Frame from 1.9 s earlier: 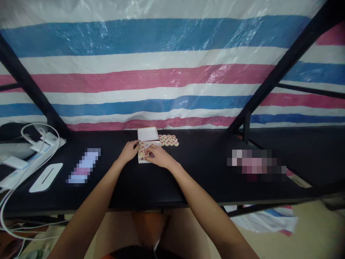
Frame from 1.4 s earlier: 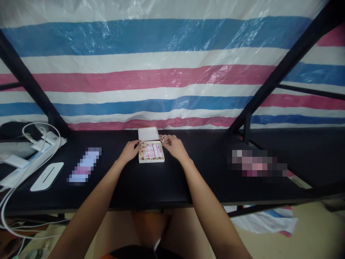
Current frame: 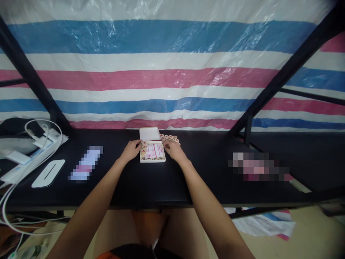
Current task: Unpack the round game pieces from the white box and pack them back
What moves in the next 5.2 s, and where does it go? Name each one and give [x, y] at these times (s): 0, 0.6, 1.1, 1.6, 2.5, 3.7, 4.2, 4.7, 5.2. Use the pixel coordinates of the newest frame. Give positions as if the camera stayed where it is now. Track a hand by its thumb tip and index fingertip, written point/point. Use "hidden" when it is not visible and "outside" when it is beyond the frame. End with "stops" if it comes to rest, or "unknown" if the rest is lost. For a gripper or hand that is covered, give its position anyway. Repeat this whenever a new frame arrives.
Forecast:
round wooden piece with red character: hidden [144, 145] [144, 145] [144, 145] [157, 146] [170, 145] stops
right hand: [166, 148]/[163, 147] [170, 148]/[167, 147] [175, 147]/[174, 147] [176, 147]/[174, 147] [157, 148]/[155, 147] [170, 147]/[169, 146] [169, 146]/[168, 145] [149, 153]/[143, 150] [145, 154]/[142, 149]

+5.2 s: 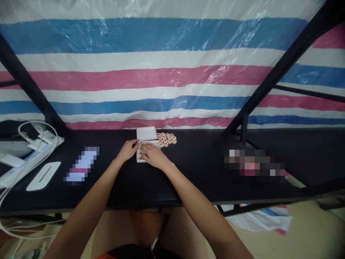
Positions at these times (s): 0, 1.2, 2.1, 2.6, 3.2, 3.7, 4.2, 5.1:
round wooden piece with red character: [142, 150] [177, 144] [170, 145] stops
round wooden piece with red character: hidden [140, 152] [141, 150] [147, 147] [149, 148] [153, 146] [179, 146] [175, 145]
left hand: [137, 144]/[140, 141] [139, 146]/[140, 140] [143, 148]/[144, 147] [149, 150]/[148, 148] [149, 150]/[149, 149] [147, 149]/[149, 147] [143, 147]/[145, 148] [145, 148]/[144, 145]
right hand: [142, 154]/[139, 149] [176, 146]/[177, 144] [170, 143]/[171, 142] [151, 147]/[150, 148] [150, 150]/[147, 148] [155, 148]/[153, 147] [180, 146]/[181, 146] [176, 145]/[176, 145]

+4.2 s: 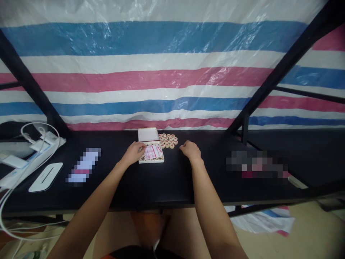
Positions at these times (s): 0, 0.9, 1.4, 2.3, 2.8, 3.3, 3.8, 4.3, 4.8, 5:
left hand: [145, 148]/[147, 149] [147, 149]/[146, 146] [148, 151]/[147, 145] [146, 151]/[147, 147] [145, 150]/[147, 146] [144, 150]/[146, 146] [145, 146]/[149, 142] [146, 142]/[144, 138] [147, 144]/[147, 145] [147, 144]/[146, 147]
right hand: [181, 146]/[183, 147] [178, 146]/[178, 145] [176, 146]/[177, 145] [160, 146]/[160, 148] [161, 147]/[159, 148] [160, 148]/[158, 149] [158, 147]/[158, 143] [154, 147]/[156, 150] stops

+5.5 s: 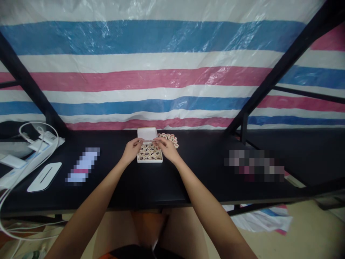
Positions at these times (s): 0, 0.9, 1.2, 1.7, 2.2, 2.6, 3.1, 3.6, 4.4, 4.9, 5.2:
folded white paper sheet with red lines: [148, 141] [132, 133] [141, 135] stops
round wooden piece with black character: hidden [141, 145] [141, 145] hidden hidden hidden hidden [140, 146] [136, 144] stops
left hand: [143, 142]/[145, 143] [129, 135]/[129, 133] [136, 138]/[139, 137] [143, 142]/[144, 143] [142, 149]/[143, 147] [142, 147]/[143, 146] [143, 148]/[143, 146] [143, 147]/[141, 145] [140, 144]/[140, 144] [134, 145]/[135, 145] [137, 145]/[138, 143]
right hand: [157, 142]/[152, 141] [159, 147]/[153, 145] [158, 147]/[152, 146] [158, 147]/[153, 146] [158, 147]/[154, 147] stops

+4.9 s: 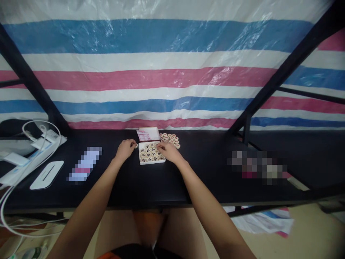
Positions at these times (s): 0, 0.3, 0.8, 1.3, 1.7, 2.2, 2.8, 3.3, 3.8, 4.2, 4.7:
round wooden piece with black character: [142, 150] [142, 150] [142, 149] [139, 146] [127, 146] [133, 147] [133, 145] [133, 144] hidden hidden hidden
round wooden piece with black character: [142, 155] [142, 155] [142, 155] [142, 155] [142, 155] [142, 155] [142, 155] [142, 155] [142, 152] [140, 147] [140, 147]
left hand: [135, 145]/[136, 144] [138, 145]/[140, 142] [146, 151]/[144, 149] [143, 146]/[144, 144] [127, 149]/[131, 145] [136, 149]/[137, 145] [136, 146]/[137, 145] [135, 145]/[137, 143] [147, 156]/[144, 154] [140, 147]/[142, 147] [143, 148]/[142, 145]

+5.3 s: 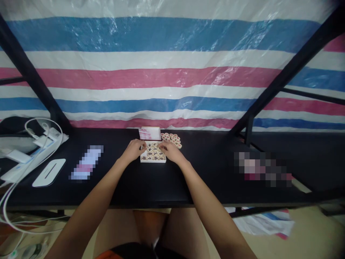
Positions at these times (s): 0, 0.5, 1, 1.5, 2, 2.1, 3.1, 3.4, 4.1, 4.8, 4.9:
round wooden piece with black character: [142, 147] [127, 143] stops
round wooden piece with black character: [144, 158] [144, 158] [144, 158] [144, 158] [144, 156] [144, 156] [123, 144] stops
left hand: [147, 148]/[147, 148] [127, 145]/[129, 143] [130, 146]/[132, 144] [145, 154]/[145, 152] [147, 159]/[145, 158] [147, 159]/[145, 156] [124, 143]/[123, 143] [125, 143]/[124, 143] [149, 149]/[150, 149] stops

